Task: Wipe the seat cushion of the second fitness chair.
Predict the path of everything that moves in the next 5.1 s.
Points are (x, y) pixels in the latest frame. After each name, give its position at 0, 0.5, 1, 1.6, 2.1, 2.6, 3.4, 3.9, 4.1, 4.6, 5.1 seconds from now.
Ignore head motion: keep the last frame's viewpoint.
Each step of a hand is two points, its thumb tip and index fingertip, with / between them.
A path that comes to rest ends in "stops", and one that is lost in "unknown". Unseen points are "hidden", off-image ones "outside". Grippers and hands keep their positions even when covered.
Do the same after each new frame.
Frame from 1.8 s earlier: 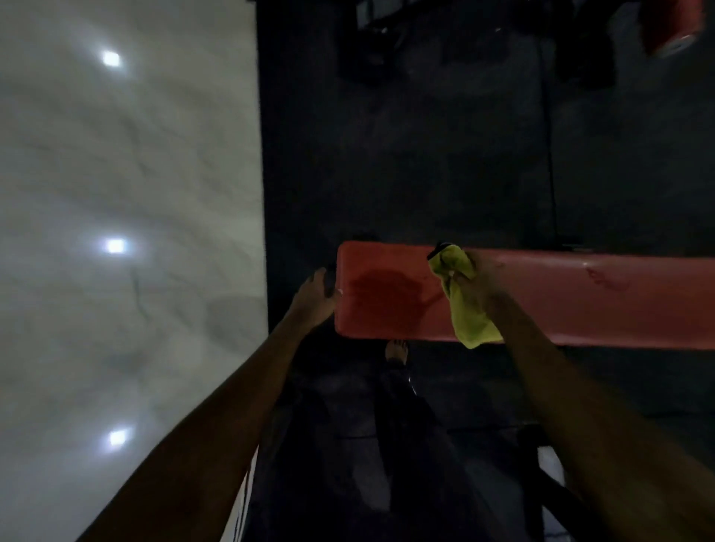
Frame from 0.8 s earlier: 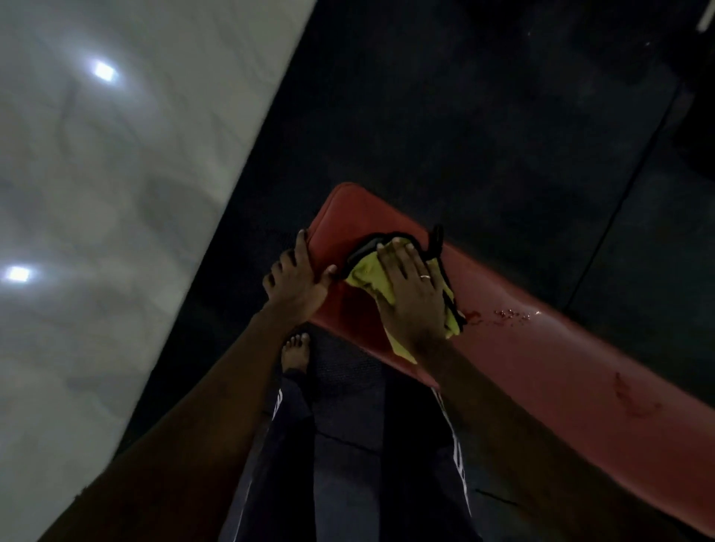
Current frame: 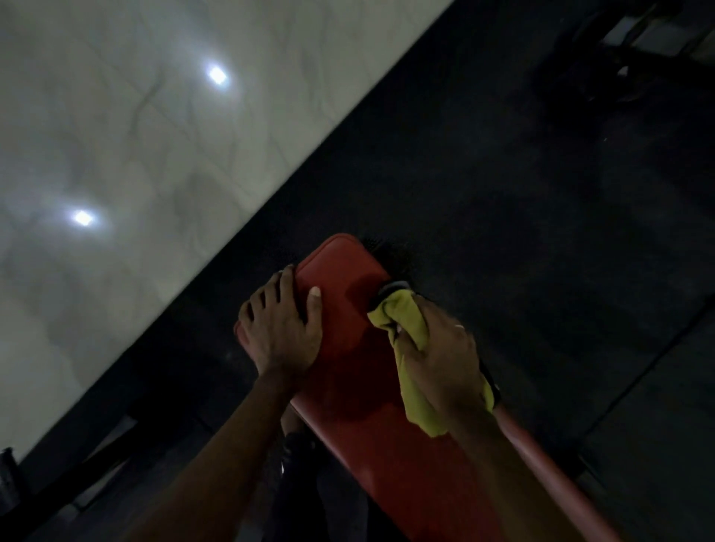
yellow cloth with black trim: (427, 360) (393, 310) (347, 283) (350, 287) (316, 296) (307, 289) (264, 336) (269, 343) (281, 346) (365, 322) (385, 336)
left hand: (314, 290)/(288, 270) (279, 312)/(247, 298) (276, 317)/(249, 303) (280, 320)/(242, 310) (283, 323)/(247, 312) (283, 344)/(235, 342) (294, 376)/(253, 375) (312, 391)/(280, 398) (316, 395)/(286, 398) (318, 391)/(282, 396) (301, 302)/(288, 268)
right hand: (402, 326)/(408, 296) (361, 284)/(375, 247) (305, 259)/(323, 232) (313, 271)/(325, 238) (274, 288)/(287, 265) (257, 279)/(286, 267) (223, 361)/(225, 334) (237, 380)/(234, 353) (256, 381)/(241, 356) (328, 324)/(325, 278) (346, 316)/(361, 271)

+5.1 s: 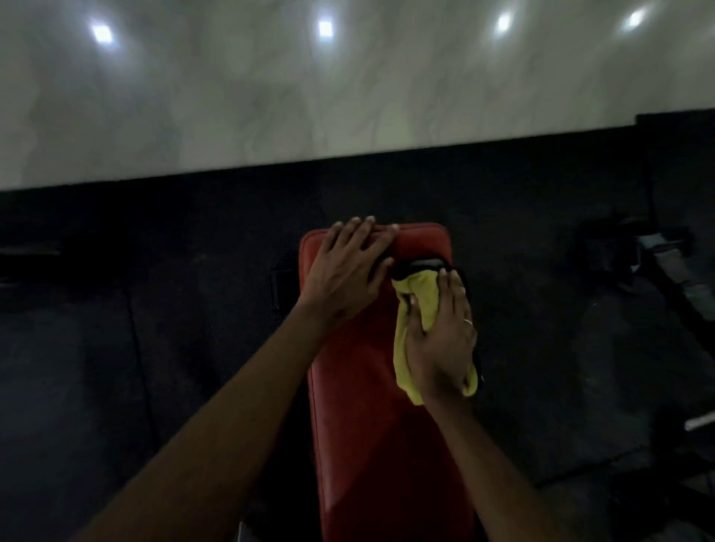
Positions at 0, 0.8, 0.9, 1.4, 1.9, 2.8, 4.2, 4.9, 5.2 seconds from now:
yellow cloth with black trim: (431, 330) (439, 325) (439, 323) (434, 372) (422, 414) (315, 426) (418, 467) (440, 454) (379, 453)
left hand: (384, 255)/(387, 221) (392, 256)/(401, 221) (389, 257)/(398, 221) (392, 256)/(399, 221) (390, 256)/(398, 220) (440, 306)/(457, 297) (449, 386)/(458, 370) (450, 383)/(449, 368) (464, 428)/(466, 419)
right hand: (412, 293)/(442, 266) (439, 282)/(453, 284) (439, 281)/(452, 283) (429, 336)/(456, 322) (417, 371)/(449, 368) (333, 410)/(354, 451) (443, 439)/(470, 472) (459, 422)/(472, 448) (402, 447)/(385, 492)

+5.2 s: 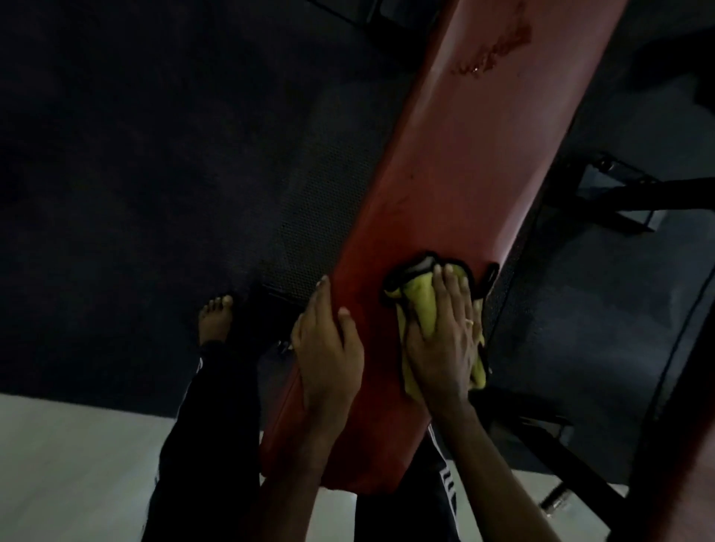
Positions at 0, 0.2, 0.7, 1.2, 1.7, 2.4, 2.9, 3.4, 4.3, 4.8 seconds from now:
yellow cloth with black trim: (438, 324) (474, 311) (494, 219) (415, 161) (414, 193) (498, 265) (511, 236) (508, 209) (425, 141) (475, 112)
left hand: (349, 296)/(328, 268) (389, 213)/(353, 189) (386, 239)/(343, 215) (379, 241)/(334, 227) (352, 303)/(313, 286) (415, 169)/(377, 151) (424, 167)/(382, 147) (390, 259)/(359, 272) unknown
right hand: (414, 308)/(447, 271) (473, 271)/(511, 252) (470, 187)/(499, 155) (349, 166)/(375, 150) (363, 195)/(378, 157) (515, 227)/(515, 227) (512, 197)/(542, 182) (476, 195)/(504, 158) (377, 143)/(380, 89) (445, 88)/(468, 42)

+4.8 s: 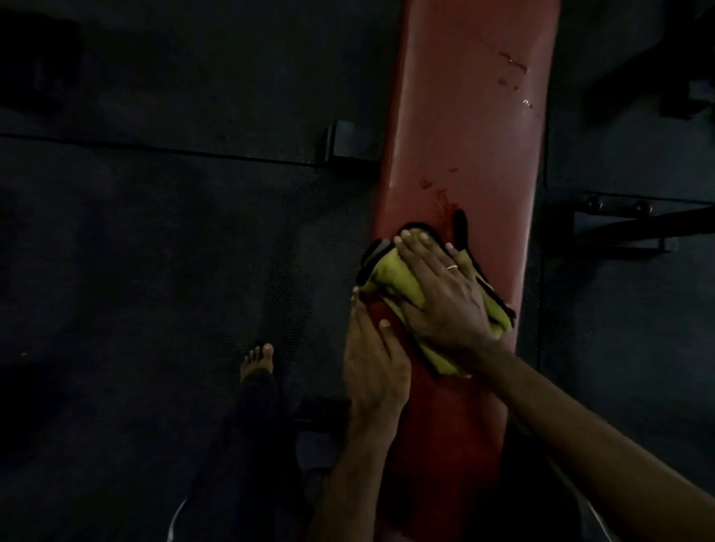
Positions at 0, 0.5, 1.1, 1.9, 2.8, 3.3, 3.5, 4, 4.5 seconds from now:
yellow cloth with black trim: (433, 297) (452, 271) (509, 336) (509, 265) (428, 243) (415, 206) (433, 211) (480, 237) (515, 226)
left hand: (382, 315)/(354, 288) (384, 305)/(358, 280) (411, 281)/(370, 262) (404, 280)/(370, 273) (409, 321)/(355, 294) (407, 320)/(361, 294) (409, 311)/(362, 284) (416, 231)/(375, 197) (424, 232)/(383, 199)
right hand: (399, 284)/(410, 236) (409, 260)/(418, 211) (503, 299)/(534, 269) (506, 235)/(539, 215) (381, 241)/(378, 198) (360, 204)/(375, 187) (392, 196)/(399, 157) (455, 211)/(471, 173) (511, 186)/(544, 160)

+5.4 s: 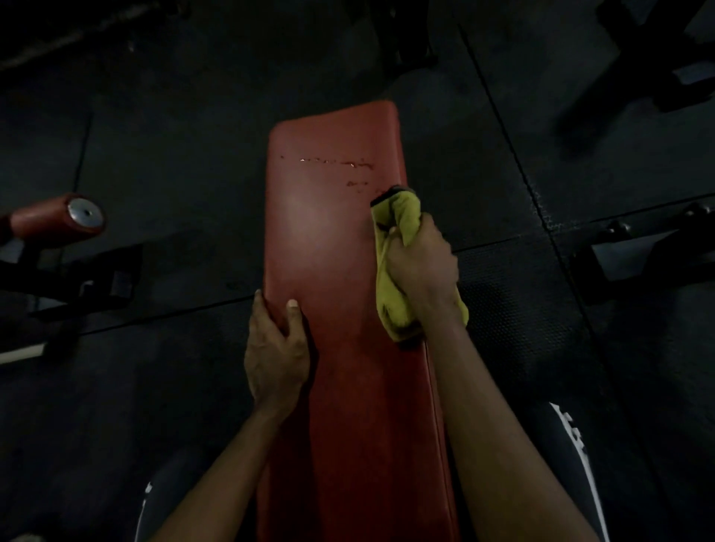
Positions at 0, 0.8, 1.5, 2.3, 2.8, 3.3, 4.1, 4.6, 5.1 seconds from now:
yellow cloth with black trim: (411, 266) (331, 218) (278, 210) (347, 232) (354, 212) (389, 246) (392, 172) (363, 150) (299, 159)
left hand: (290, 303)/(255, 290) (286, 305)/(253, 296) (284, 306)/(256, 297) (281, 262)/(254, 245) (288, 263)/(259, 242) (286, 261)/(258, 237) (292, 202)/(263, 188) (288, 202)/(257, 190) (286, 218)/(258, 212)
right hand: (393, 229)/(414, 220) (280, 212)/(297, 182) (243, 226)/(258, 211) (313, 225)/(323, 192) (328, 193)/(344, 163) (367, 207)/(404, 181) (367, 142)/(401, 130) (331, 139)/(347, 111) (260, 173)/(258, 149)

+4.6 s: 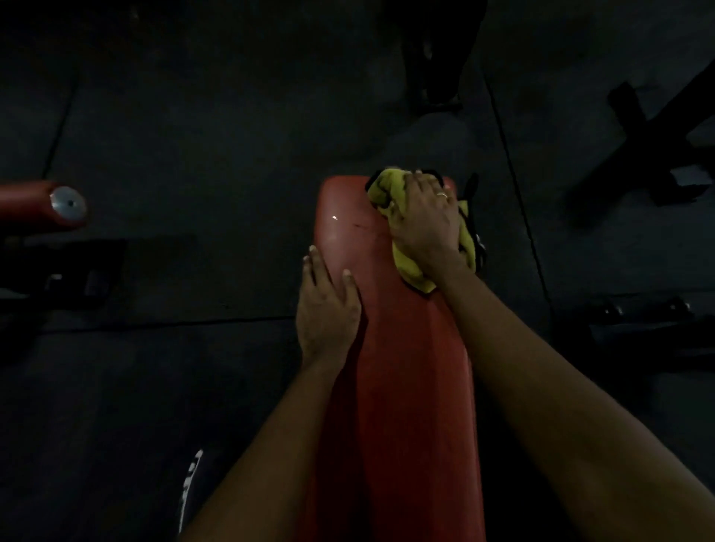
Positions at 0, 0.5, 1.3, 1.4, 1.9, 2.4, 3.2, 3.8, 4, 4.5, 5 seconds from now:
yellow cloth with black trim: (422, 227) (357, 224) (385, 202) (393, 204) (442, 216) (451, 260) (397, 315) (452, 381) (452, 380) (438, 406) outside
left hand: (346, 275)/(310, 252) (342, 291)/(307, 273) (342, 292)/(307, 271) (344, 291)/(309, 270) (344, 291)/(308, 272) (347, 293)/(311, 270) (327, 381)/(301, 345) (328, 385)/(301, 348) (327, 385)/(301, 350) (158, 437)/(141, 390) unknown
right hand: (394, 212)/(412, 184) (314, 232)/(312, 202) (345, 180)/(369, 179) (352, 177)/(376, 178) (425, 183)/(441, 188) (438, 241)/(462, 241) (355, 312)/(375, 277) (424, 342)/(458, 313) (424, 343)/(456, 314) (409, 353)/(420, 337) unknown

